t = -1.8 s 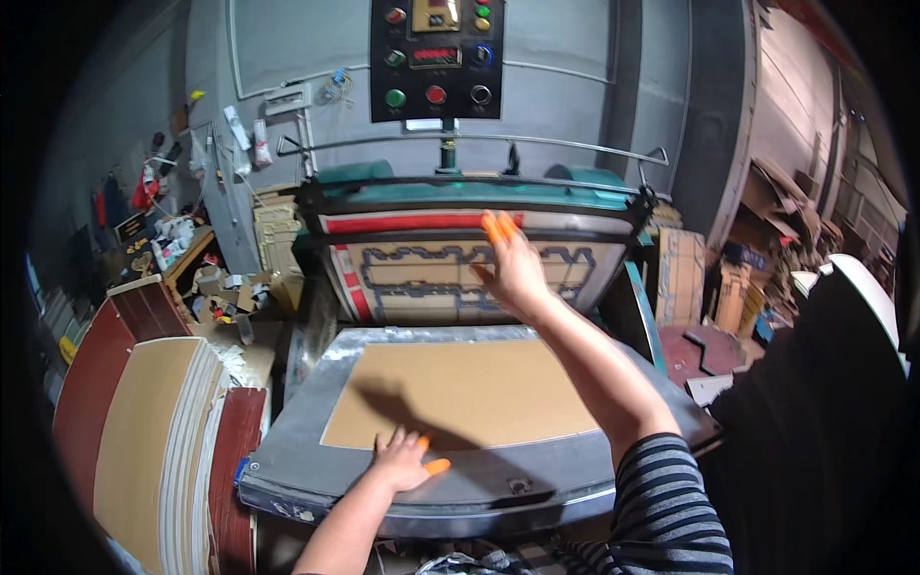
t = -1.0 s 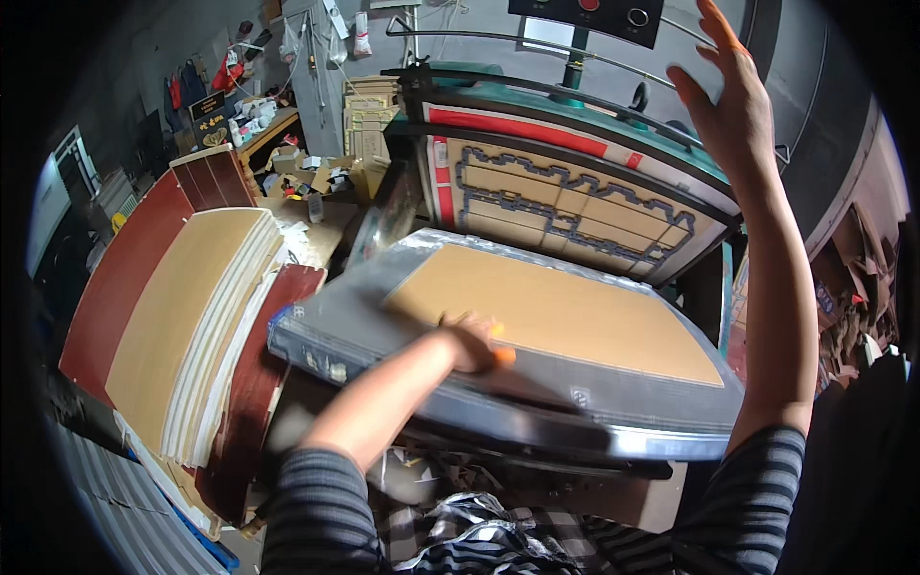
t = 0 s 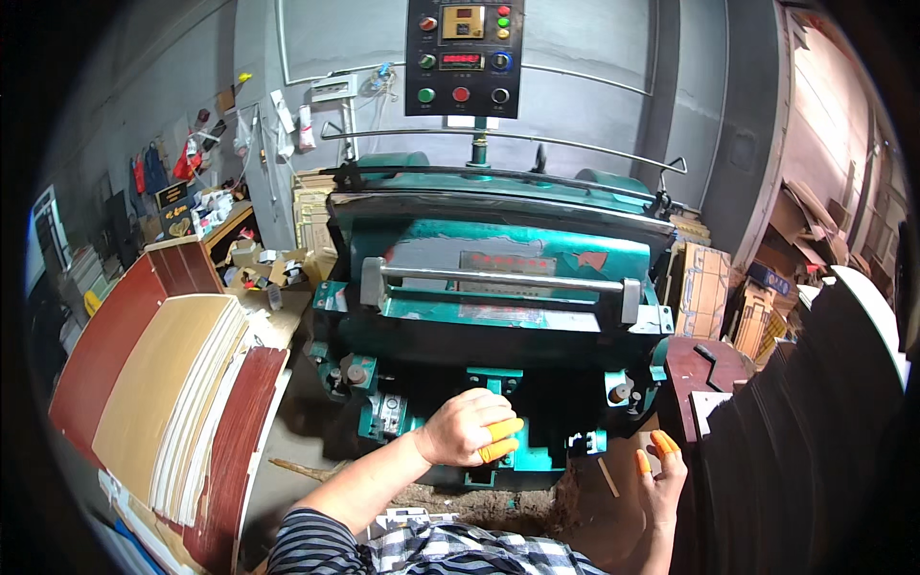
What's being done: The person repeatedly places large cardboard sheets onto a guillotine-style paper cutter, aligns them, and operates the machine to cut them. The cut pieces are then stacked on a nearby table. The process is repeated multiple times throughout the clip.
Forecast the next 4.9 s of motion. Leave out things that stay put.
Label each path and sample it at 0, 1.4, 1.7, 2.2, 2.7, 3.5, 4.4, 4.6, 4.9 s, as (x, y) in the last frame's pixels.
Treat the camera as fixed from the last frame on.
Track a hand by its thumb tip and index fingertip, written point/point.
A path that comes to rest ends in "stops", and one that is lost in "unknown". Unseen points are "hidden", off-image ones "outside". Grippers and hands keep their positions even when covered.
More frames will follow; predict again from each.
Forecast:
printed cardboard sheet with brown back: hidden (437, 400) (378, 436) (386, 448) (328, 329) (166, 352) stops
left hand: (516, 445)/(518, 427) (409, 469)/(393, 430) (368, 498)/(367, 458) (294, 442)/(311, 429) (101, 262)/(103, 246) unknown
right hand: (639, 457)/(653, 438) (562, 454)/(582, 427) (574, 509)/(590, 464) (632, 470)/(630, 460) (595, 183)/(588, 171) (354, 89)/(344, 67) (330, 104)/(327, 70) (333, 99)/(327, 71) (319, 80)/(316, 60)

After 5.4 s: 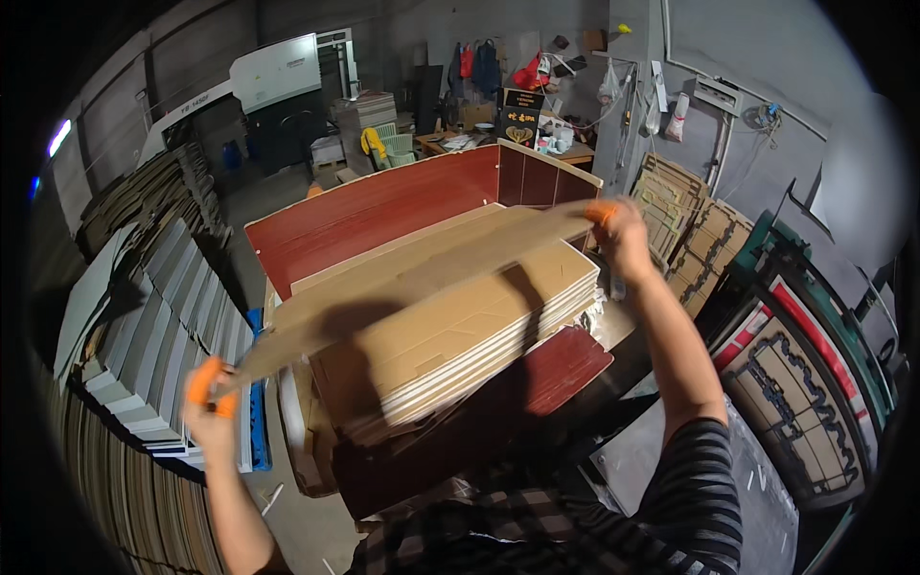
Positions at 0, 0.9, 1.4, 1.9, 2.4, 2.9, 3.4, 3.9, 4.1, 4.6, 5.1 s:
printed cardboard sheet with brown back: (431, 273) (441, 297) (448, 292) (379, 253) stops
printed cardboard sheet with brown back: hidden hidden hidden hidden hidden hidden hidden (640, 290) (654, 337) (649, 322) (667, 322)
left hand: (230, 380)/(211, 357) (364, 396)/(331, 375) (408, 384)/(389, 354) (371, 331)/(358, 306) (446, 269)/(429, 242) (590, 339)/(601, 296) (580, 320)/(588, 286) (475, 308)/(470, 285) (476, 322)/(473, 302) (576, 353)/(586, 326) (592, 349)/(590, 324)
right hand: (594, 226)/(589, 208) (540, 319)/(549, 303) (497, 347)/(508, 327) (491, 501)/(497, 480) unknown

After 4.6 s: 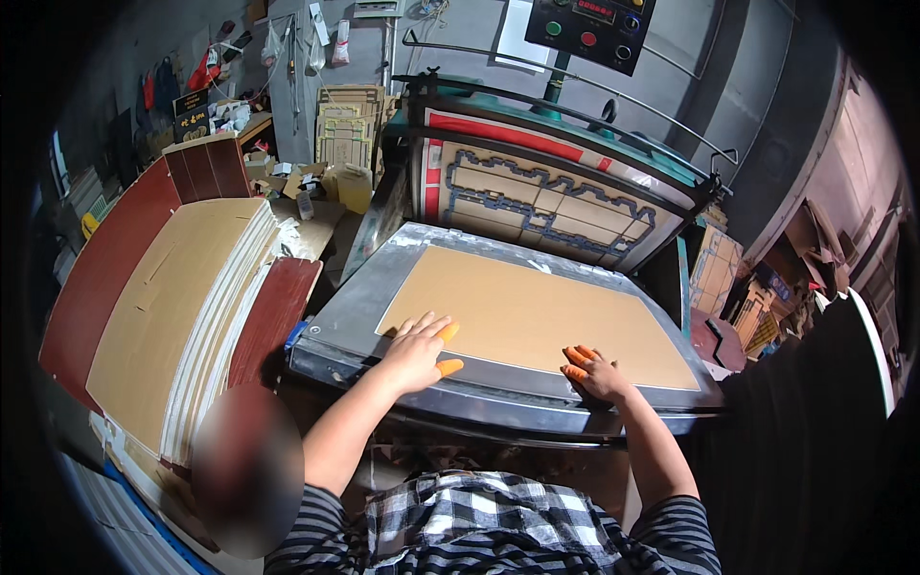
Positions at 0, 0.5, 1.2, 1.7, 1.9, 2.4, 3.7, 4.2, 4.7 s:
printed cardboard sheet with brown back: (535, 312) (541, 298) (564, 302) (562, 295) (557, 293) (547, 285) hidden hidden (569, 294)
left hand: (456, 365)/(451, 328) (464, 349)/(445, 317) (527, 370)/(513, 335) (533, 375)/(522, 345) (529, 376)/(513, 346) (546, 381)/(524, 358) (635, 384)/(635, 375) (620, 235)/(624, 211) (484, 295)/(467, 258)
right hand: (563, 370)/(568, 350) (557, 354)/(557, 335) (555, 349)/(555, 331) (562, 317)/(564, 293) (592, 171)/(607, 134) (621, 83)/(620, 62) (709, 362)/(717, 346) (714, 404)/(718, 393) (688, 408)/(693, 393)

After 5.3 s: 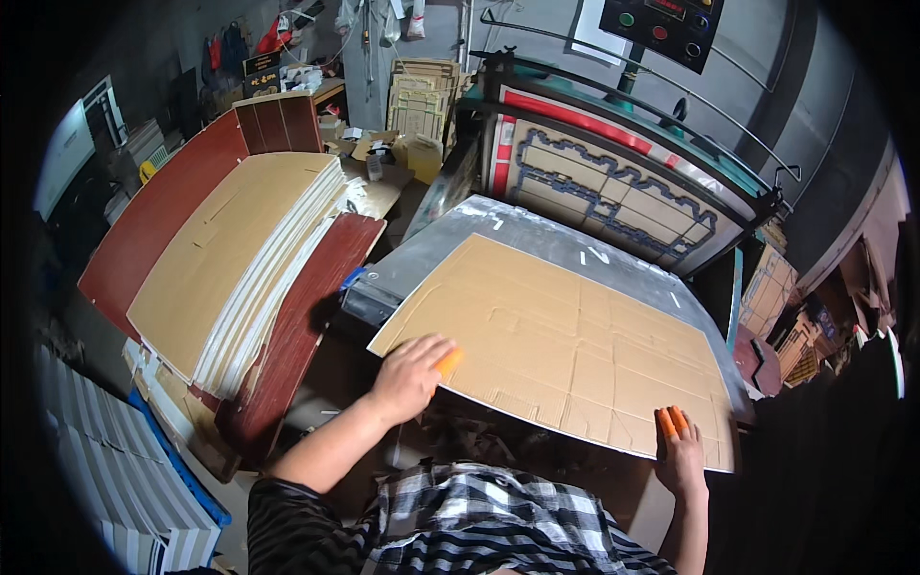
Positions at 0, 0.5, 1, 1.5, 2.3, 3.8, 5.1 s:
printed cardboard sheet with brown back: (563, 345) (587, 312) (489, 123) (421, 119) (418, 122) (326, 251) (232, 240)
left hand: (440, 376)/(446, 360) (448, 220)/(462, 219) unknown
right hand: (652, 447)/(663, 414) (742, 364)/(740, 362) (781, 74)/(776, 57) (714, 26)/(696, 1) (705, 20)/outside (455, 230)/(446, 215) (546, 360)/(540, 326)

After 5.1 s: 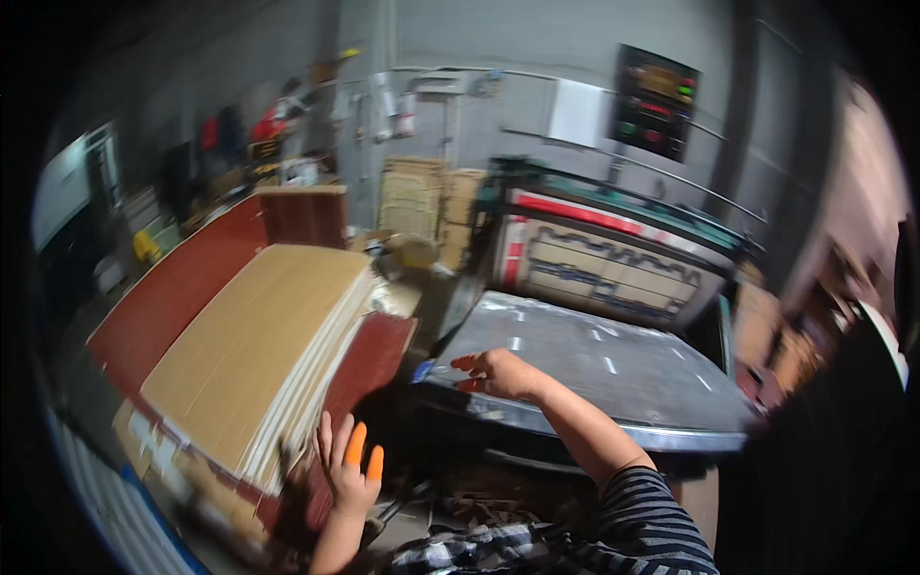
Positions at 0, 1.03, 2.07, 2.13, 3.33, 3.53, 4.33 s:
printed cardboard sheet with brown back: hidden (883, 366) (581, 272) (562, 282) (515, 331) (517, 328) (532, 328)
left hand: (376, 449)/(357, 429) (493, 384)/(491, 375) (404, 368)/(402, 360) (394, 369)/(391, 361) (470, 370)/(458, 349) unknown

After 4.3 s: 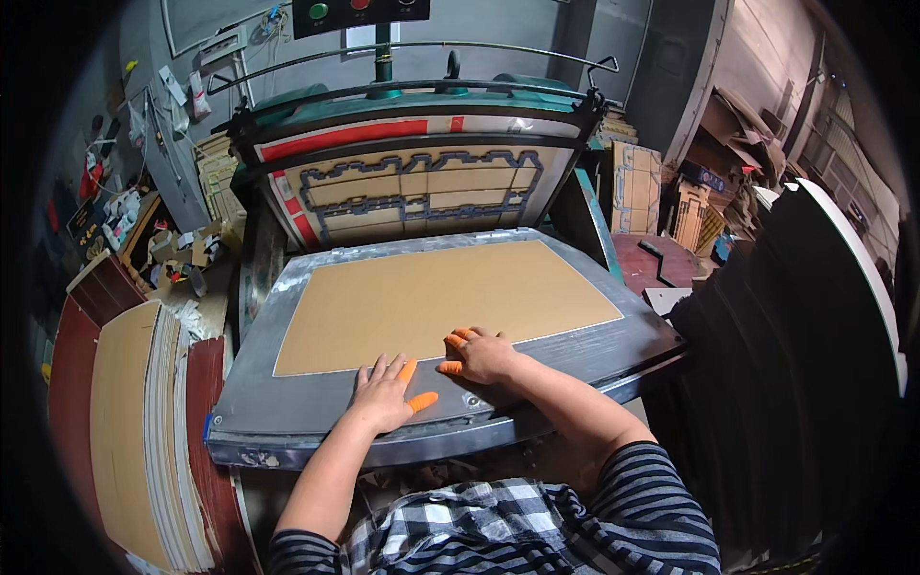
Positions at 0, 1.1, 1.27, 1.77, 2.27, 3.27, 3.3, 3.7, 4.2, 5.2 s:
printed cardboard sheet with brown back: (443, 302) (428, 285) (433, 254) hidden hidden (425, 331) (423, 334) (406, 391) (168, 338) (115, 436)
left hand: (432, 403)/(408, 363) (442, 367)/(415, 335) (404, 274)/(397, 267) (500, 308)/(497, 293) (434, 270)/(430, 250) (363, 435)/(330, 392) (363, 446)/(330, 401) (287, 435)/(291, 418) unknown
right hand: (440, 368)/(450, 338) (445, 61)/(441, 4) (543, 165)/(552, 90) (651, 311)/(664, 275) (589, 281)/(592, 254) (523, 377)/(532, 346) (527, 384)/(536, 351) (580, 415)/(572, 398) (297, 345)/(264, 327) (393, 438)/(381, 408)

